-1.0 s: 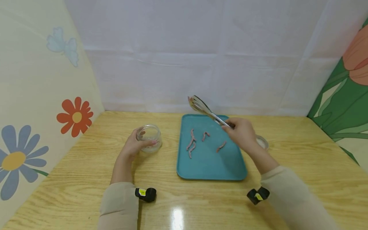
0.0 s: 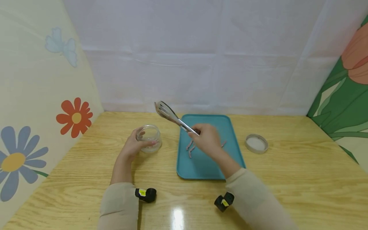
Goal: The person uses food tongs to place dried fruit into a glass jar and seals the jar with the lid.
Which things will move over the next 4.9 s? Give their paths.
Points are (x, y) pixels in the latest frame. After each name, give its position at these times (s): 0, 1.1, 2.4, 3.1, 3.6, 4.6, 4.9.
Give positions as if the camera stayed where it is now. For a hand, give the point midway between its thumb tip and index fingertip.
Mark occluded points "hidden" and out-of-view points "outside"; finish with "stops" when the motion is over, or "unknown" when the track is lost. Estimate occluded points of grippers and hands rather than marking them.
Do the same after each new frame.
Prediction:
metal food tongs: (174, 118) (161, 133) (161, 133) (173, 125) (185, 120) (213, 128) (214, 132)
pink dried fruit strip: (156, 104) (143, 120) hidden hidden hidden hidden hidden
right hand: (181, 132) (167, 145) (166, 145) (179, 137) (191, 134) (217, 140) (220, 144)

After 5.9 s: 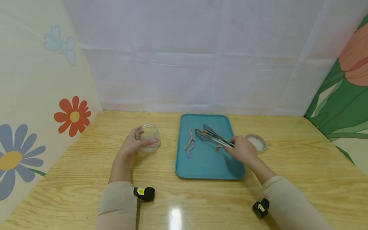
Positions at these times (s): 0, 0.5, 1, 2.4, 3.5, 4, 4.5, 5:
metal food tongs: (215, 137) (214, 138) (213, 138) (218, 122) (184, 109) (168, 118) (161, 129) (161, 131)
pink dried fruit strip: (204, 135) (203, 134) (202, 134) (203, 114) (167, 99) (153, 109) (146, 122) (146, 126)
right hand: (221, 147) (220, 148) (220, 148) (224, 132) (190, 121) (175, 130) (168, 139) (168, 142)

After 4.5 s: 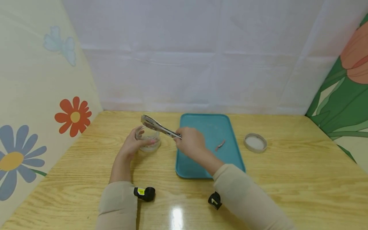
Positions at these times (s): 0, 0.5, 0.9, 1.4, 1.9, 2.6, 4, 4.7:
metal food tongs: (161, 128) (161, 131) (162, 130) (168, 125) (180, 120) (197, 121) (203, 133) (204, 134)
right hand: (168, 139) (168, 141) (169, 140) (174, 136) (185, 133) (201, 133) (208, 141) (209, 144)

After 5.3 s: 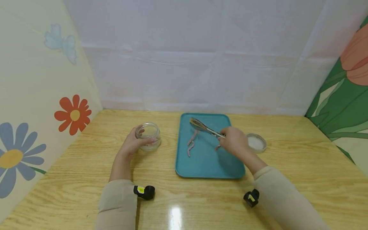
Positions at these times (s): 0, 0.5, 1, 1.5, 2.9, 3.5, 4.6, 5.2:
metal food tongs: (207, 129) (208, 126) (204, 118) (192, 113) (162, 120) (160, 129) (169, 123) (181, 116)
pink dried fruit strip: (195, 130) (196, 124) (193, 116) (181, 111) (152, 118) (149, 128) (147, 132) (147, 132)
right hand: (212, 138) (213, 134) (210, 128) (199, 125) (169, 132) (167, 140) (175, 134) (186, 129)

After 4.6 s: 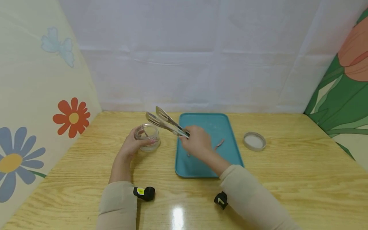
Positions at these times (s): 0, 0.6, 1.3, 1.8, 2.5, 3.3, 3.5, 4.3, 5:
metal food tongs: (168, 124) (179, 116) (198, 117) (207, 124) (210, 141) (207, 150) (206, 150) (203, 155) (210, 149)
pink dried fruit strip: (189, 150) (189, 150) (189, 150) (189, 150) (189, 150) (189, 150) (189, 150) (184, 148) (189, 142)
right hand: (174, 135) (185, 129) (203, 130) (212, 137) (218, 152) (215, 159) (214, 159) (212, 165) (219, 158)

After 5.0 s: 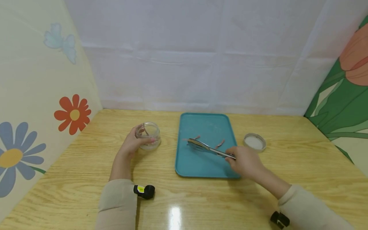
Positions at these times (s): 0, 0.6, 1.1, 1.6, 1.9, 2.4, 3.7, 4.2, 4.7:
metal food tongs: (210, 149) (219, 130) (209, 118) (187, 112) (178, 114) (169, 120) (165, 131) (168, 126) (179, 121)
pink dried fruit strip: (189, 141) (197, 120) (186, 105) (166, 99) (157, 99) (148, 106) hidden hidden hidden
right hand: (218, 159) (225, 140) (216, 129) (196, 123) (186, 125) (175, 130) (172, 140) (175, 136) (184, 133)

